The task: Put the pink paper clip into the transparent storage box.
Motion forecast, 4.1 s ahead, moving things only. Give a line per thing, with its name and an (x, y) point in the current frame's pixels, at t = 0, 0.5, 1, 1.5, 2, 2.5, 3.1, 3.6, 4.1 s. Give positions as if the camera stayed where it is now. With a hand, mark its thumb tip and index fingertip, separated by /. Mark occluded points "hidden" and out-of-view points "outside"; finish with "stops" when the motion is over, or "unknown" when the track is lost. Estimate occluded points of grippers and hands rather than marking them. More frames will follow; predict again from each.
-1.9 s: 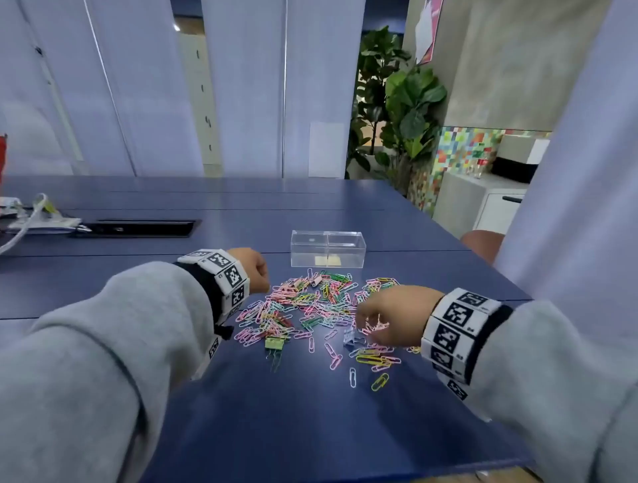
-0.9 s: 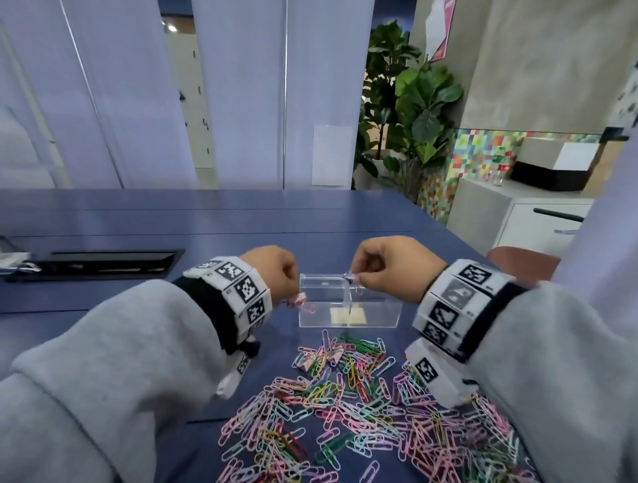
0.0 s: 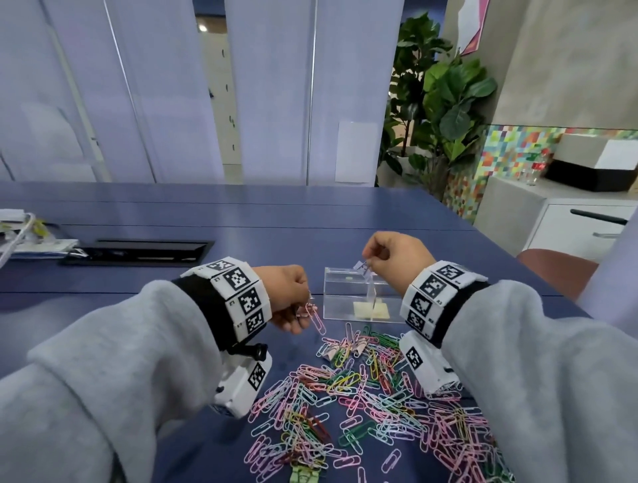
pale blue binder clip: (361, 268) (356, 312) (356, 312) (356, 312) (356, 312) (356, 312) (356, 312) hidden hidden
pink binder clip: (304, 311) (333, 277) (338, 278) (340, 269) (344, 273) (351, 285) (346, 296) (343, 304) (343, 304)
pink paper clip: (317, 321) (339, 281) (344, 279) (388, 259) (392, 312) (392, 312) (392, 312) hidden hidden
dark pink paper clip: hidden hidden hidden (342, 275) (351, 272) (358, 286) (403, 278) hidden hidden
left hand: (300, 295)/(304, 296) (331, 273)/(323, 268) (333, 275)/(329, 268) (340, 268)/(329, 260) (347, 268)/(343, 257) (350, 278)/(352, 269) (338, 277)/(344, 275) (342, 304)/(338, 302) (345, 351)/(335, 341)
right hand: (372, 258)/(362, 258) (366, 303)/(352, 299) (340, 287)/(344, 277) (387, 258)/(387, 260) (356, 272)/(350, 267) (365, 283)/(359, 282) (418, 274)/(405, 277) (389, 309)/(381, 304) (373, 342)/(361, 344)

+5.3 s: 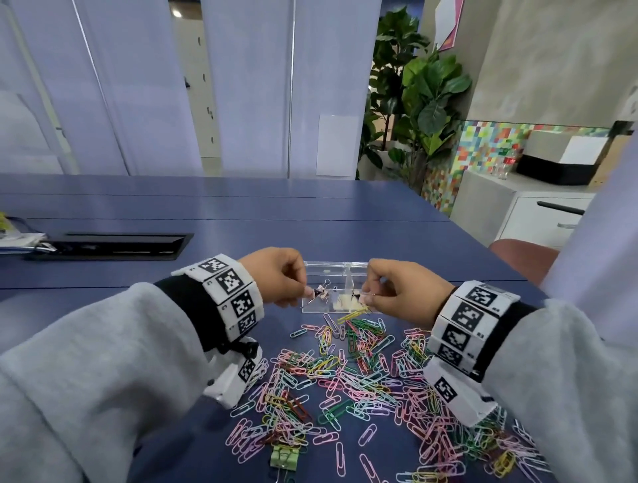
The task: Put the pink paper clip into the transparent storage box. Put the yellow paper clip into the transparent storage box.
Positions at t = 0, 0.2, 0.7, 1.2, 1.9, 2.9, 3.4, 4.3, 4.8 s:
pink binder clip: (362, 298) (370, 281) (366, 293) (345, 266) hidden hidden hidden hidden hidden
yellow paper clip: hidden hidden hidden hidden hidden (381, 333) (387, 280) hidden hidden
yellow paper clip: hidden hidden hidden hidden hidden hidden (331, 306) (362, 304) hidden
left hand: (313, 291)/(302, 286) (322, 294)/(308, 288) (307, 292)/(316, 286) (319, 268)/(320, 264) (317, 316)/(314, 309) (327, 339)/(331, 333) (341, 282)/(345, 275) (364, 281)/(369, 271) (298, 293)/(300, 273)
right hand: (359, 297)/(379, 294) (371, 284)/(384, 285) (371, 288)/(373, 284) (347, 273)/(334, 266) (380, 325)/(370, 314) (387, 321)/(373, 321) (391, 266)/(377, 268) (393, 287)/(377, 288) (436, 351)/(427, 333)

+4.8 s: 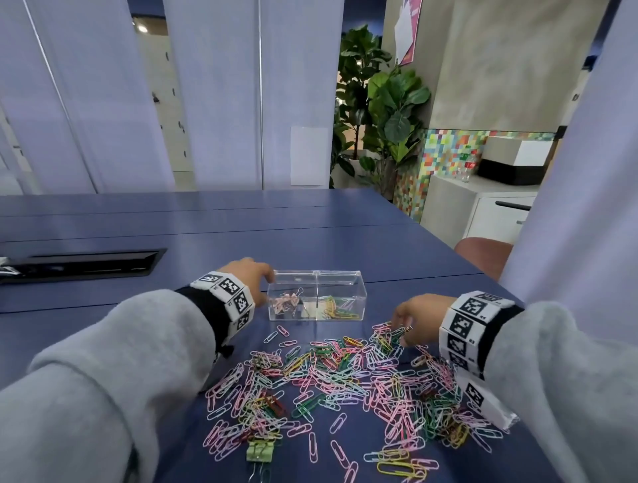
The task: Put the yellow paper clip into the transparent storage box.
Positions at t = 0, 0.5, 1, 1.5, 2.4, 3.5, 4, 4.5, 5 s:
few mixed paper clips: hidden hidden hidden hidden hidden hidden (388, 343) (349, 276) hidden
left hand: (270, 298)/(272, 279) (276, 305)/(275, 303) (282, 347)/(284, 333) (295, 363)/(300, 357) (330, 272)/(336, 266) (335, 374)/(347, 343) (323, 338)/(330, 340) (314, 282)/(320, 277) (346, 280)/(352, 276)
right hand: (399, 342)/(392, 326) (403, 353)/(392, 335) (384, 362)/(371, 326) (383, 362)/(377, 353) (368, 285)/(358, 281) (387, 381)/(370, 356) (388, 356)/(383, 354) (356, 278)/(344, 274) (414, 326)/(406, 318)

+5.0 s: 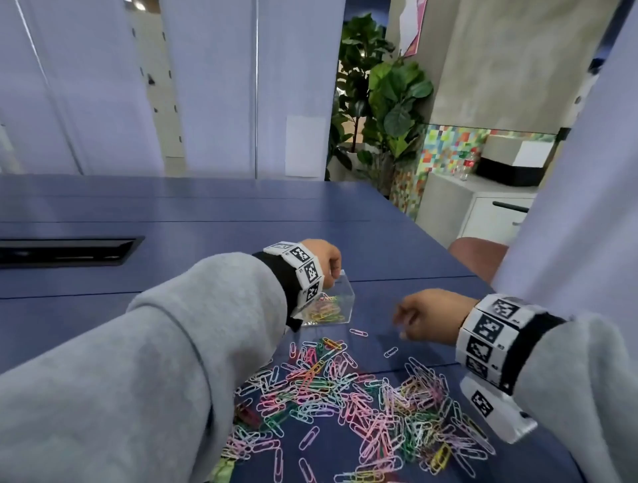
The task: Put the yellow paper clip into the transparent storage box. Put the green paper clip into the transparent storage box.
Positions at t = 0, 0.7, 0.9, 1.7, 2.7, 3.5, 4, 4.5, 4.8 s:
few yellow and pink paper clips: hidden hidden (384, 386) (338, 253) hidden hidden hidden hidden hidden
few pink and white paper clips: hidden hidden hidden hidden hidden (407, 396) (374, 312) hidden hidden
few pale paper clips: hidden hidden hidden hidden hidden hidden (329, 355) (274, 276) (322, 254)
left hand: (329, 279)/(337, 275) (320, 401)/(328, 353) (316, 399)/(314, 376) (279, 348)/(285, 345) (326, 290)/(338, 283) (338, 400)/(340, 376) (315, 361)/(318, 356) (281, 290)/(274, 283) (324, 263)/(321, 258)
right hand: (400, 332)/(392, 322) (388, 410)/(364, 373) (387, 393)/(369, 380) (332, 263)/(327, 260) (417, 331)/(404, 322) (415, 415)/(396, 393) (380, 322)/(376, 316) (336, 267)/(323, 259) (366, 281)/(347, 273)

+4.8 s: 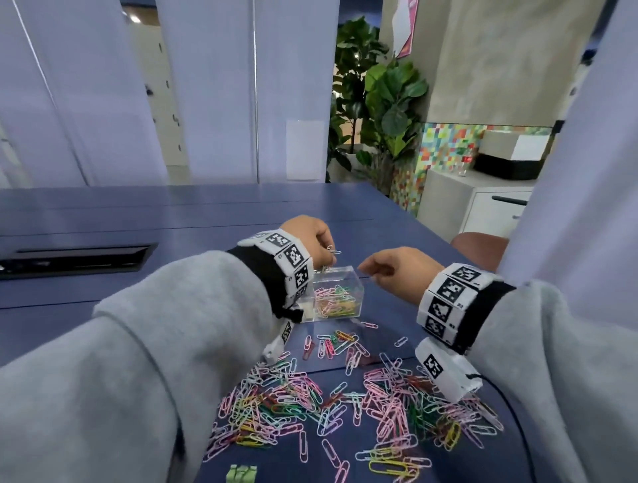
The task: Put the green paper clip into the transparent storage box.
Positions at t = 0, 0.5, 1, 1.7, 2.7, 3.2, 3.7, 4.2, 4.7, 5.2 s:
bunch of yellow and pink paper clips: hidden hidden hidden hidden hidden hidden hidden (368, 398) (296, 289) (337, 261)
bunch of mixed paper clips: hidden hidden hidden hidden hidden hidden (425, 420) (411, 400) (349, 256) hidden
left hand: (335, 259)/(333, 255) (346, 321)/(346, 301) (371, 436)/(375, 371) (334, 332)/(337, 334) (335, 282)/(341, 273) (371, 429)/(360, 373) (372, 438)/(378, 415) (359, 409)/(353, 389) (287, 301)/(282, 298) (329, 269)/(328, 264)
right hand: (375, 275)/(357, 269) (417, 375)/(405, 344) (406, 410)/(386, 375) (380, 283)/(381, 285) (413, 339)/(409, 329) (477, 456)/(438, 375) (433, 440)/(409, 408) (417, 414)/(419, 414) (349, 264)/(347, 265) (356, 276)/(353, 271)

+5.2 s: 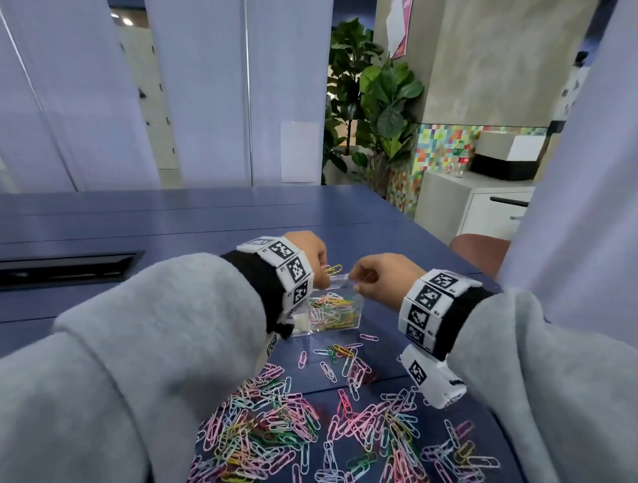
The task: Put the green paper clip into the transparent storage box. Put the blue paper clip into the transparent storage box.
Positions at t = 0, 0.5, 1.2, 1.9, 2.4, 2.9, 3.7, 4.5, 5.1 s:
bunch of green and pink paper clips: hidden hidden hidden (286, 391) (258, 340) hidden hidden hidden hidden
bunch of pink and yellow paper clips: hidden hidden (390, 439) (372, 387) (331, 268) hidden hidden hidden hidden
bunch of pink paper clips: hidden hidden hidden hidden hidden hidden hidden (406, 459) (372, 339)
left hand: (324, 279)/(324, 274) (334, 303)/(331, 284) (288, 476)/(304, 402) (280, 396)/(280, 391) (250, 350)/(257, 349) (334, 279)/(335, 276) (285, 440)/(291, 377) (289, 455)/(294, 447) (279, 371)/(282, 367)
right hand: (354, 286)/(350, 280) (403, 353)/(399, 339) outside/(360, 414) (387, 385)/(386, 387) (338, 270)/(332, 268) (371, 296)/(365, 292) outside/(439, 407) (413, 471)/(405, 471) (368, 326)/(367, 328)

